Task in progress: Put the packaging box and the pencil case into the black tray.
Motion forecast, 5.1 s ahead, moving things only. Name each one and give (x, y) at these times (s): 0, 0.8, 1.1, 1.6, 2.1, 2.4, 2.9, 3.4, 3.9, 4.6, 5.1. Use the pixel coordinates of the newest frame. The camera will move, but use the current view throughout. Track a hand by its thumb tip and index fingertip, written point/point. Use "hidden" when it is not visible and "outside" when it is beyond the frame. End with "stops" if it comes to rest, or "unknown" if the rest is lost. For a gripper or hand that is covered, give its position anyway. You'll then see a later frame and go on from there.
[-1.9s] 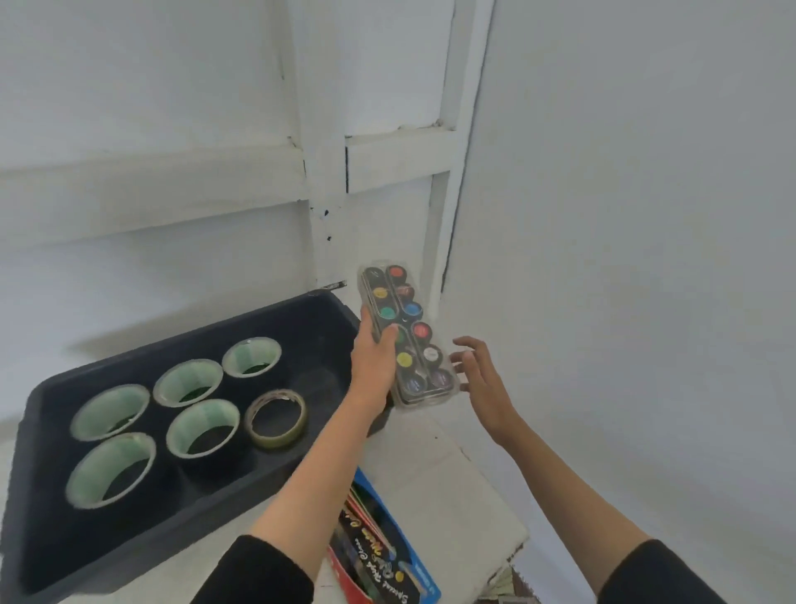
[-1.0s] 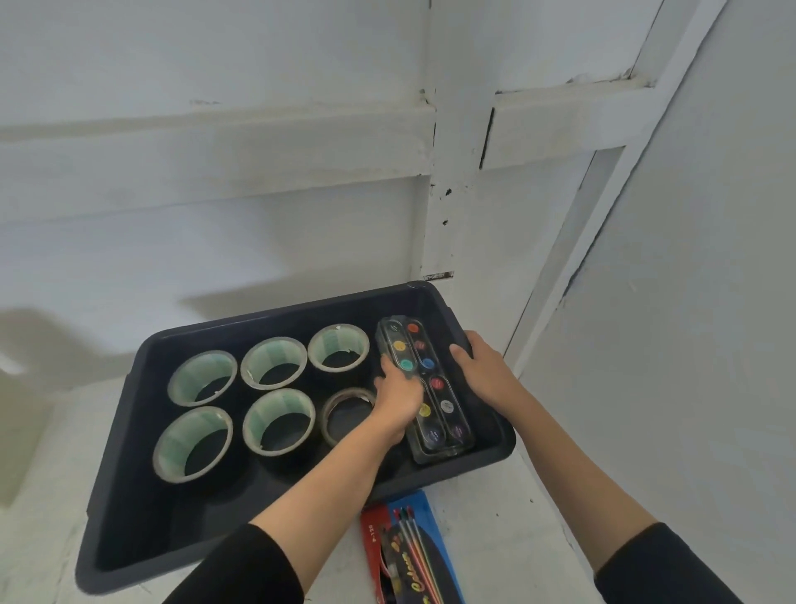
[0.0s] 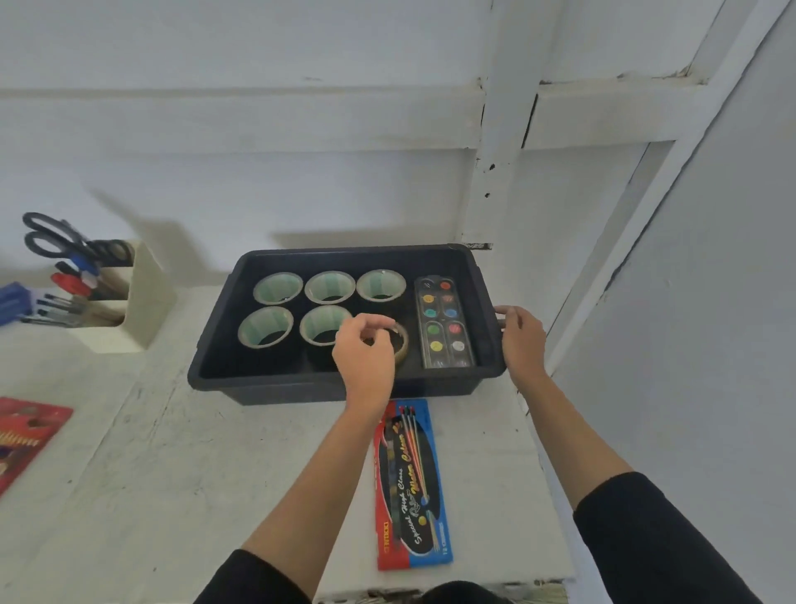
red and blue watercolor packaging box: (409, 479) (402, 459) (416, 473) (445, 398) (434, 305) (444, 316) (447, 319) (446, 310) (432, 327) stops
left hand: (377, 330)/(393, 321) (431, 475)/(371, 461) (446, 497)/(400, 463) (465, 420)/(433, 384) (426, 306)/(428, 300) (439, 314)/(435, 310) (452, 365)/(427, 305) (454, 344)/(436, 298) (298, 337)/(304, 319) outside outside
right hand: (513, 311)/(493, 309) (503, 463)/(486, 432) (504, 464)/(486, 433) (503, 425)/(490, 400) (461, 307)/(464, 284) (453, 313)/(450, 298) (468, 305)/(467, 289) (462, 306)/(464, 287) (367, 318)/(352, 311) outside outside

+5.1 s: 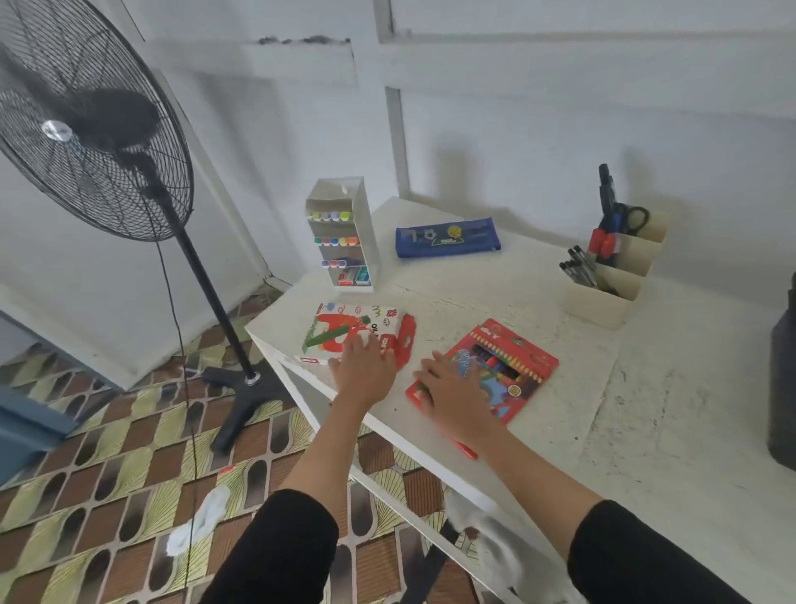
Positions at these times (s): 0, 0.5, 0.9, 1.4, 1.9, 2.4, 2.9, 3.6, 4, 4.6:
white and red oil pastels box: (356, 333) (381, 335) (393, 340) (472, 258) outside outside outside outside stops
left hand: (386, 347)/(371, 332) (367, 327)/(348, 306) (386, 331)/(351, 319) (436, 258)/(441, 251) outside outside outside (789, 326)/outside (463, 371)/(450, 352) (474, 402)/(458, 373)
right hand: (421, 388)/(417, 379) (406, 365)/(418, 360) (405, 344)/(429, 332) (498, 259)/(531, 220) outside outside outside outside (548, 412)/(550, 386) (524, 418)/(538, 392)

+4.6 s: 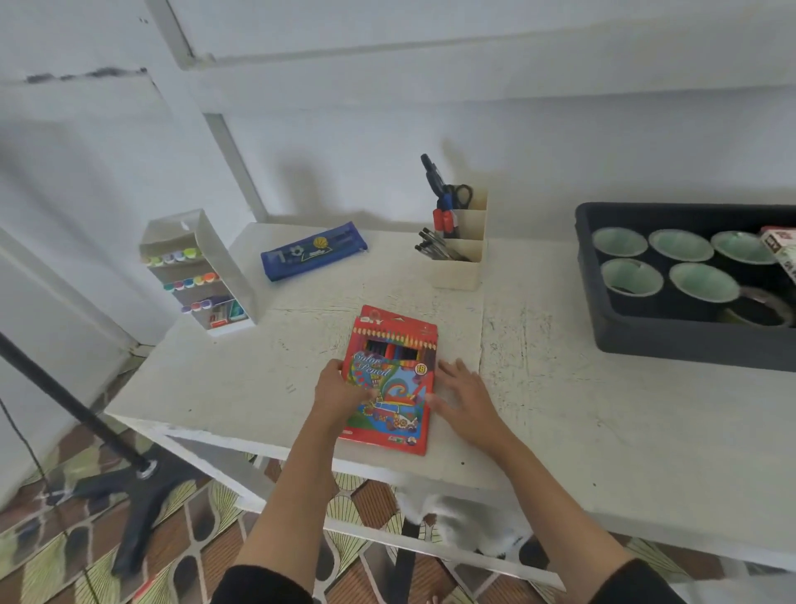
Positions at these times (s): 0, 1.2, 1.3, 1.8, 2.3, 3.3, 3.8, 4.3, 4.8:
red colored pencil box: (389, 377) outside outside outside outside stops
blue zippered pencil case: (313, 252) (313, 252) (313, 252) (313, 252) (313, 252) (318, 257) (334, 272) (401, 277) (661, 265)
left hand: (379, 394)/(357, 373) outside outside outside/(774, 254) (453, 263)/(466, 249) (303, 272)/(306, 245) (282, 277)/(289, 268) (330, 269)/(345, 259) (573, 255)/(586, 244)
right hand: (423, 391)/(429, 364) outside outside outside (515, 286)/(500, 282) (404, 326)/(390, 309) (404, 324)/(389, 294) (431, 252)/(427, 236) (761, 235)/(771, 218)

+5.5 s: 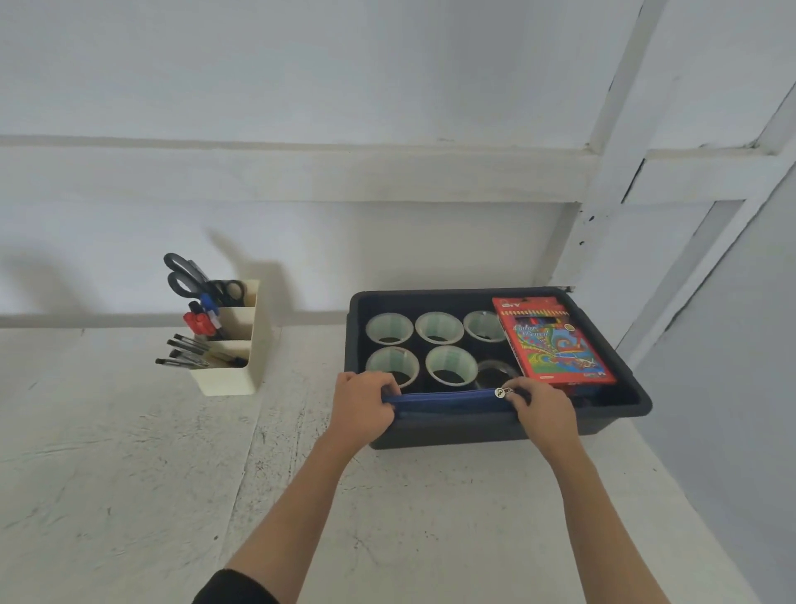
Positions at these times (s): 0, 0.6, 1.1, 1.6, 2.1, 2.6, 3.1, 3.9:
cream desk organizer with pens and scissors: (231, 339) (231, 339) (231, 339) (228, 340) (290, 346) stops
left hand: (388, 397)/(398, 389) (389, 387)/(401, 374) (183, 417)/(199, 401) (210, 373)/(214, 375) (274, 375)/(275, 386) (261, 398)/(261, 379) (9, 511)/(32, 472) outside
right hand: (509, 391)/(505, 383) (490, 392)/(474, 379) (257, 389)/(239, 373) (236, 396)/(256, 357) (298, 408)/(318, 368) (310, 436)/(309, 411) (161, 466)/(136, 473) outside

